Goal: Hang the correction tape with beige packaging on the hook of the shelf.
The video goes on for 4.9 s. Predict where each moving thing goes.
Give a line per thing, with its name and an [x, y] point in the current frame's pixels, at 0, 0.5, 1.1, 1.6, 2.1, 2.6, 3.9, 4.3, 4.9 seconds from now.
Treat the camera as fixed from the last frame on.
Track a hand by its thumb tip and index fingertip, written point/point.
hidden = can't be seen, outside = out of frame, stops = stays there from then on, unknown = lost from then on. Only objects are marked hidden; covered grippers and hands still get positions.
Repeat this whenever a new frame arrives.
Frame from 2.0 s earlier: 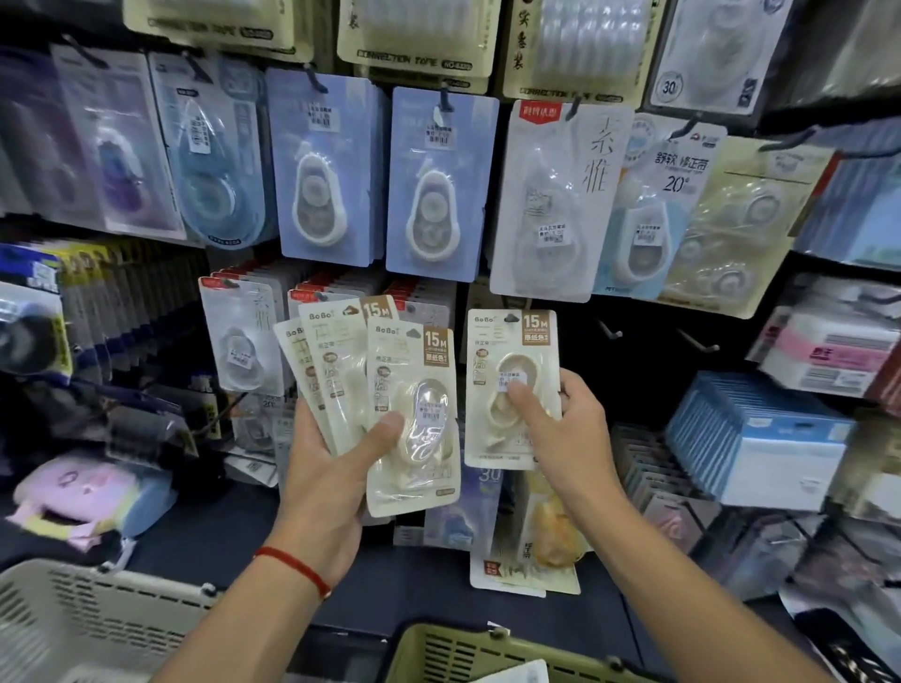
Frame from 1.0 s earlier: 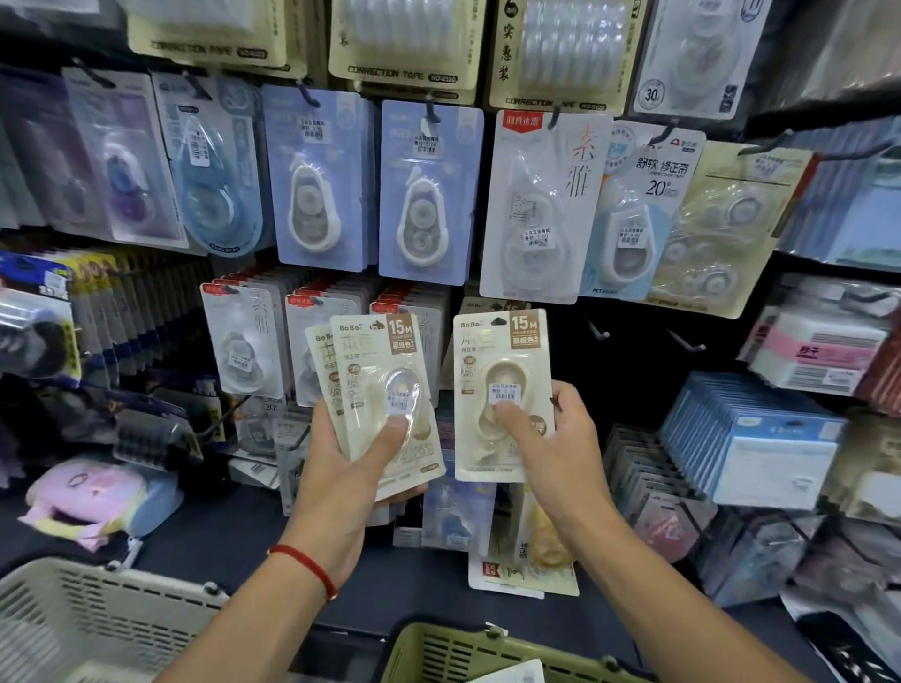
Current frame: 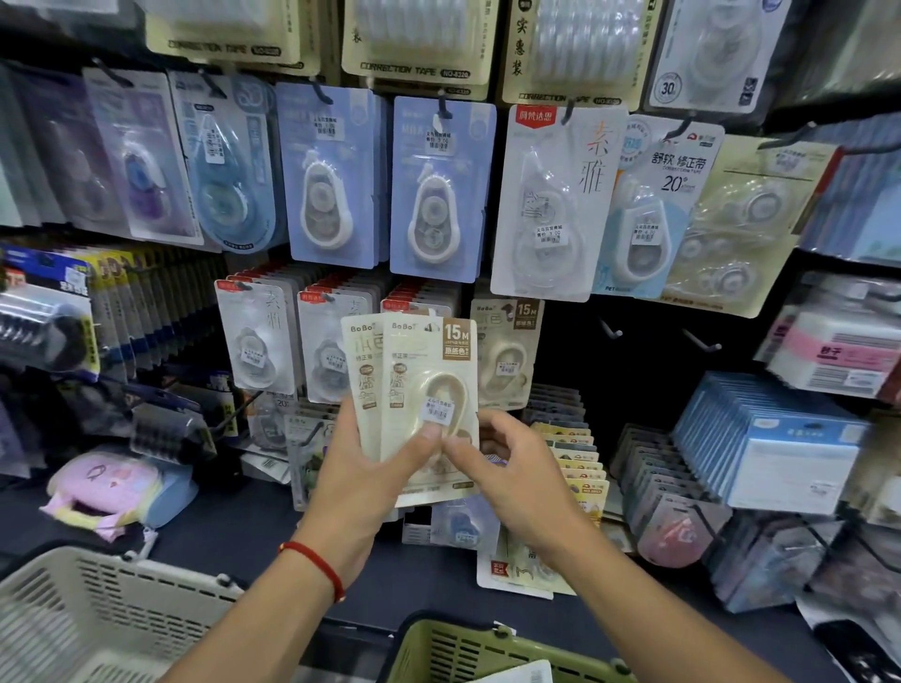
beige correction tape pack: [429, 407] [508, 385] [504, 356] hidden hidden hidden hidden hidden hidden
beige correction tape pack: [365, 386] [386, 392] [411, 390] [500, 387] [505, 384] [498, 346] [501, 356] stops
left hand: [439, 426]/[404, 380] [407, 409]/[386, 379] [423, 422]/[403, 387] [446, 458]/[435, 390] [460, 470]/[457, 401] [431, 449]/[431, 375] outside outside/[391, 677] outside
right hand: [444, 433]/[445, 419] [509, 400]/[522, 395] [506, 419]/[533, 404] [500, 413]/[515, 396] [512, 397]/[529, 393] [492, 422]/[490, 376] outside outside outside

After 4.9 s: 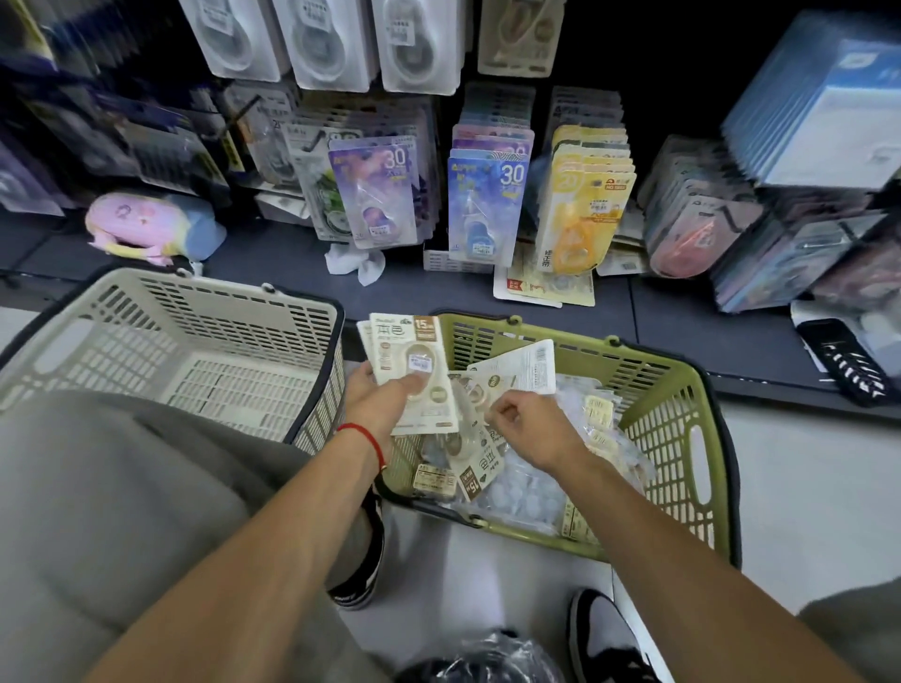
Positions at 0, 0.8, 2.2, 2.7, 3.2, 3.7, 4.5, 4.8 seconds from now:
beige correction tape pack: [479, 408] [522, 370] [497, 135] outside outside outside hidden hidden
beige correction tape pack: [414, 373] [400, 352] [440, 46] outside outside outside outside outside
beige correction tape pack: [367, 345] [348, 332] [429, 166] [373, 93] [333, 53] [388, 37] [399, 76] [455, 67]
left hand: [426, 382]/[405, 361] [404, 360]/[375, 340] [507, 141]/[471, 159] [439, 96]/[406, 69] [411, 67]/[368, 32] [468, 43]/[409, 19] [404, 74]/[361, 29] [453, 71]/[413, 16]
right hand: [485, 411]/[490, 416] [570, 346]/[560, 337] [500, 203]/[503, 210] [566, 48]/[579, 44] [540, 42]/[576, 34] [484, 76]/[477, 93] [547, 31]/[572, 36] [473, 73]/[480, 88]

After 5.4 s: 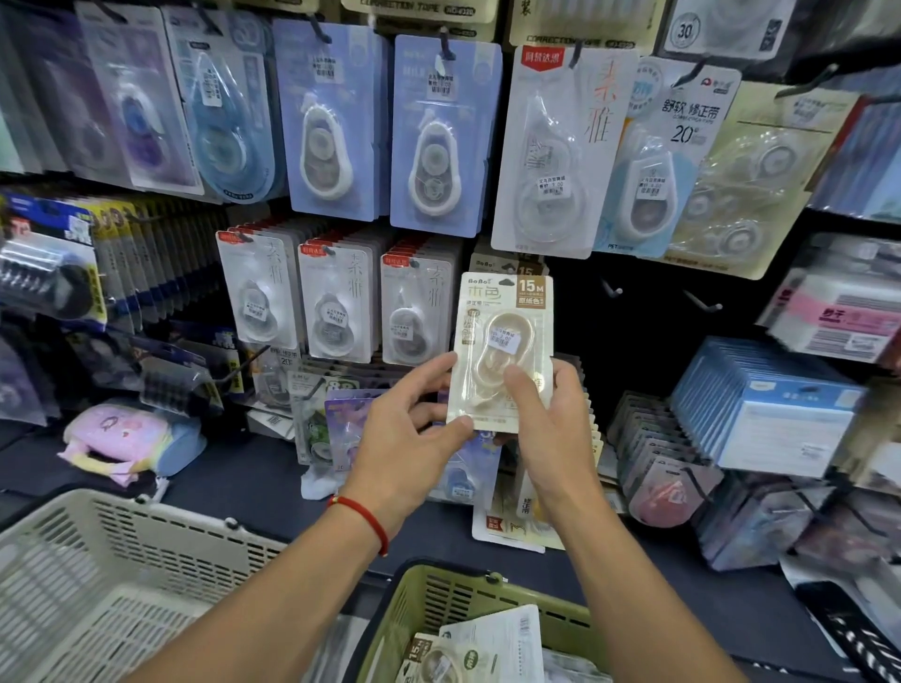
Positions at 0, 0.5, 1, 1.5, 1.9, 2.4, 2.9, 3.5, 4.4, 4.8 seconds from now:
beige correction tape pack: [503, 352] [507, 342] [506, 310] [509, 304] [501, 300] stops
beige correction tape pack: [496, 642] [496, 642] [496, 642] [496, 642] [496, 646] [488, 579] [385, 614] [385, 657] [323, 610] [463, 566]
beige correction tape pack: [448, 662] [448, 662] [448, 662] [448, 662] [448, 662] [448, 662] outside [473, 610] [370, 633] [498, 579]
beige correction tape pack: outside outside outside outside outside outside outside outside outside [539, 632]
left hand: [467, 424]/[454, 357] [471, 415]/[459, 351] [431, 382]/[430, 326] [429, 408]/[435, 346] [394, 599]/[420, 581] [473, 563]/[471, 607] [365, 629]/[383, 592] [376, 666]/[380, 627] [377, 648]/[344, 600] [506, 635]/[481, 571]
right hand: [510, 365]/[517, 359] [514, 357]/[524, 352] [486, 380]/[484, 336] [500, 379]/[490, 343] [510, 613]/[535, 611] [529, 634]/[537, 638] outside/[457, 672] [519, 652]/[522, 625] [488, 662]/[485, 680] [564, 546]/[557, 561]

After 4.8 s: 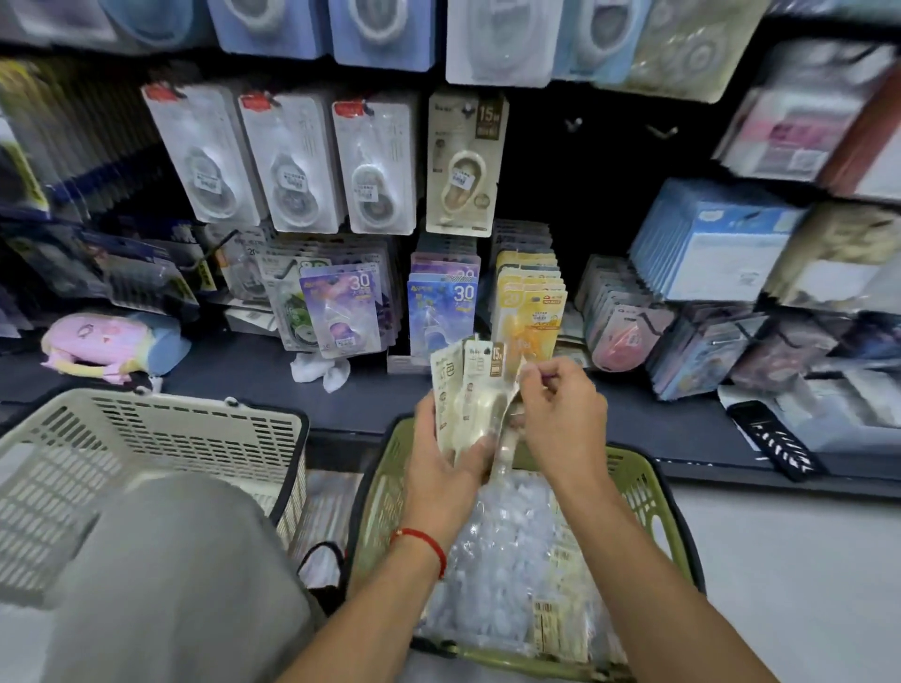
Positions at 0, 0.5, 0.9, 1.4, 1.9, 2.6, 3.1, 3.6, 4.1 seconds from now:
beige correction tape pack: [446, 394] [499, 306] [443, 214] [327, 198] [290, 194] [386, 207] [356, 221] [450, 231] [475, 217]
beige correction tape pack: [476, 397] [537, 314] [478, 215] [381, 217] [354, 207] [468, 198] [471, 181] [475, 97] hidden
beige correction tape pack: [510, 420] [584, 352] [527, 254] [456, 186] [468, 176] [466, 91] hidden hidden hidden
left hand: [485, 436]/[460, 391] [600, 370]/[539, 308] [531, 234]/[490, 205] [395, 207]/[360, 176] [361, 189]/[303, 156] [419, 196]/[387, 165] [374, 185]/[341, 154] [452, 216]/[421, 163] [453, 226]/[422, 163]
right hand: [531, 363]/[525, 376] [607, 261]/[609, 271] [550, 260]/[549, 263] [474, 193]/[482, 192] [484, 170]/[493, 167] [482, 202]/[492, 188] [485, 177]/[493, 163] [461, 217]/[469, 203] [497, 203]/[494, 189]

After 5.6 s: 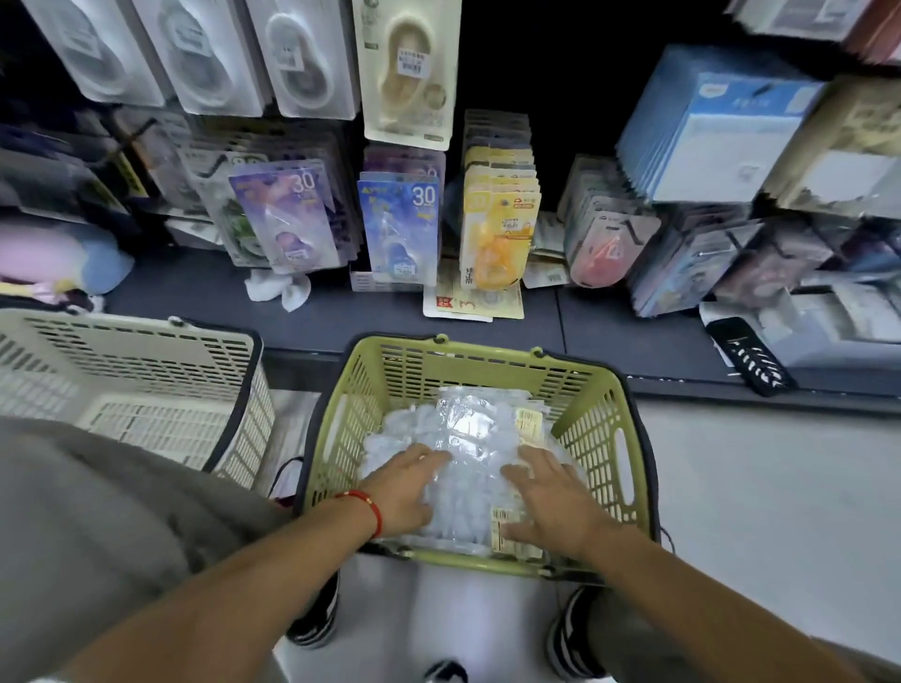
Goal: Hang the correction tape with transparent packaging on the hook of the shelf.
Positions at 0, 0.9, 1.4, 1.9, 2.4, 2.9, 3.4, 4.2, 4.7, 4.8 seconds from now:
transparent correction tape pack: hidden hidden [492, 430] [521, 176] outside outside outside stops
transparent correction tape pack: hidden [389, 411] [364, 387] [443, 232] [447, 100] [419, 27] [435, 74] [548, 44] [550, 50] [553, 54]
left hand: [421, 506]/[448, 456] [399, 425]/[391, 405] [369, 394]/[364, 393] [476, 196]/[456, 220] [477, 101]/[426, 59] [440, 64]/[407, 8] [459, 98]/[435, 33] [435, 93]/[423, 52] [427, 99]/[423, 53] [421, 105]/[421, 58]
right hand: [502, 529]/[501, 469] [445, 501]/[442, 491] [533, 418]/[517, 431] [534, 229]/[531, 233] [548, 89]/[547, 130] [575, 61]/[562, 88] [518, 109]/[511, 106] [566, 81]/[559, 73] [568, 73]/[566, 69] [574, 69]/[570, 67]

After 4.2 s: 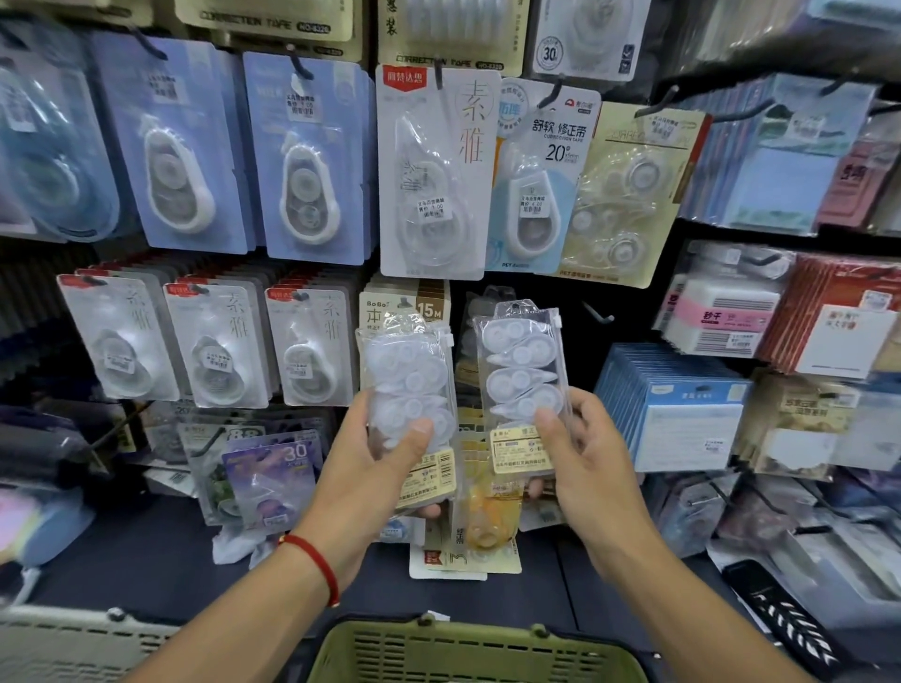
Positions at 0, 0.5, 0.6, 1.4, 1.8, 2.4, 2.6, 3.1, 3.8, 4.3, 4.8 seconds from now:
transparent correction tape pack: [522, 390] [524, 394] [527, 396] [512, 324] hidden hidden hidden hidden hidden hidden hidden
transparent correction tape pack: [411, 411] [411, 412] [410, 411] [484, 414] [523, 392] [518, 335] [518, 335] hidden hidden hidden hidden
transparent correction tape pack: hidden hidden hidden [417, 415] [427, 417] [462, 421] [486, 415] [513, 394] [488, 343] [481, 318] [492, 350]
left hand: [427, 419]/[417, 388] [420, 421]/[417, 391] [414, 423]/[415, 394] [453, 438]/[442, 396] [429, 448]/[431, 395] [454, 455]/[453, 415] [460, 459]/[462, 407] [474, 479]/[467, 404] [402, 460]/[425, 374] [387, 461]/[421, 387] outside/[417, 671]
right hand: [540, 407]/[534, 400] [541, 403]/[538, 398] [545, 400]/[542, 395] [501, 441]/[500, 437] [544, 413]/[538, 411] [493, 445]/[482, 441] [498, 440]/[492, 441] [538, 406]/[519, 414] [489, 408]/[485, 354] [485, 380]/[478, 338] outside/[522, 678]

